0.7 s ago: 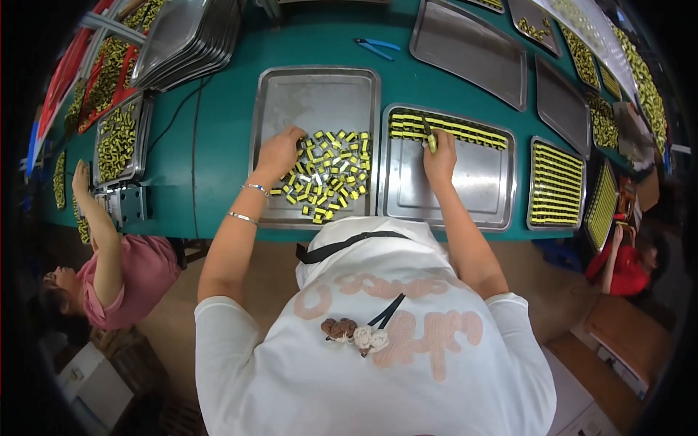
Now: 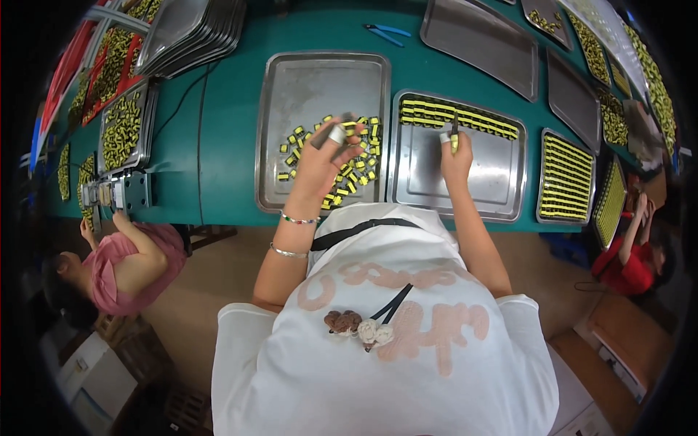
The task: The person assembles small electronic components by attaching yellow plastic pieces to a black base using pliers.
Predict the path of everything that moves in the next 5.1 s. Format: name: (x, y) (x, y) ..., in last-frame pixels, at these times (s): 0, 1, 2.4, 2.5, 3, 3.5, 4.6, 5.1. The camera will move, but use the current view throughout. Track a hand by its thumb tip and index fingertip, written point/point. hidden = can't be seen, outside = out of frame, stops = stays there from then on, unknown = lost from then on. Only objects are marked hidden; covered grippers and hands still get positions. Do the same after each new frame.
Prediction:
yellow-handled pliers: (455, 135) (433, 183) (442, 183) (441, 182) (441, 183) (431, 186) (434, 180) (429, 186)
flat dark square block: (323, 135) (346, 168) (359, 170) (355, 173) (352, 178) (349, 184) (364, 152) (382, 165)
small yellow and black component: (349, 129) (389, 164) (401, 166) (397, 164) (394, 163) (389, 168) (399, 167) (398, 170)
left hand: (337, 129)/(347, 120) (375, 164)/(387, 141) (398, 176)/(400, 150) (400, 179)/(395, 152) (400, 180)/(388, 150) (399, 184)/(385, 157) (306, 128)/(374, 90) (328, 151)/(398, 95)
right hand: (444, 141)/(448, 136) (424, 193)/(431, 174) (436, 190)/(446, 173) (434, 189)/(444, 171) (429, 187)/(439, 175) (427, 191)/(435, 176) (406, 182)/(406, 154) (414, 188)/(407, 154)

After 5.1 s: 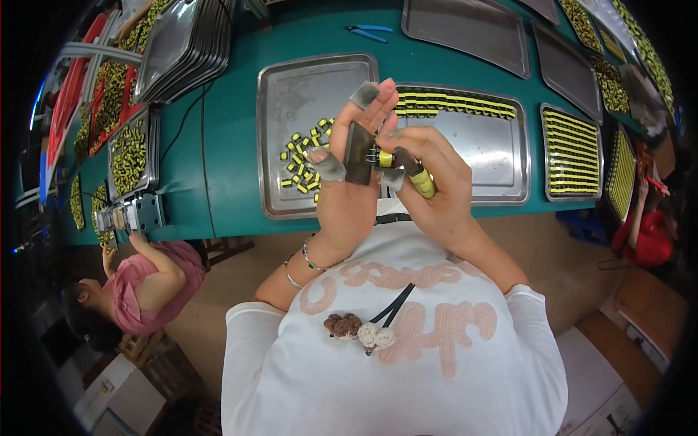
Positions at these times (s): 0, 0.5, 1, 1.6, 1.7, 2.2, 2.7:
yellow-handled pliers: (416, 171) (421, 158) (415, 173) (413, 177) (412, 175) (423, 167) (413, 177)
left hand: (299, 146)/(369, 86) (312, 162)/(366, 86) (300, 168)/(364, 85) (303, 173)/(368, 92) (308, 175)/(369, 95) (368, 140)/(393, 107) (368, 134)/(387, 136)
right hand: (403, 175)/(387, 142) (401, 178)/(388, 149) (398, 180)/(389, 155) (394, 184)/(390, 162) (392, 185)/(388, 162) (408, 178)/(394, 152) (411, 176)/(393, 158)

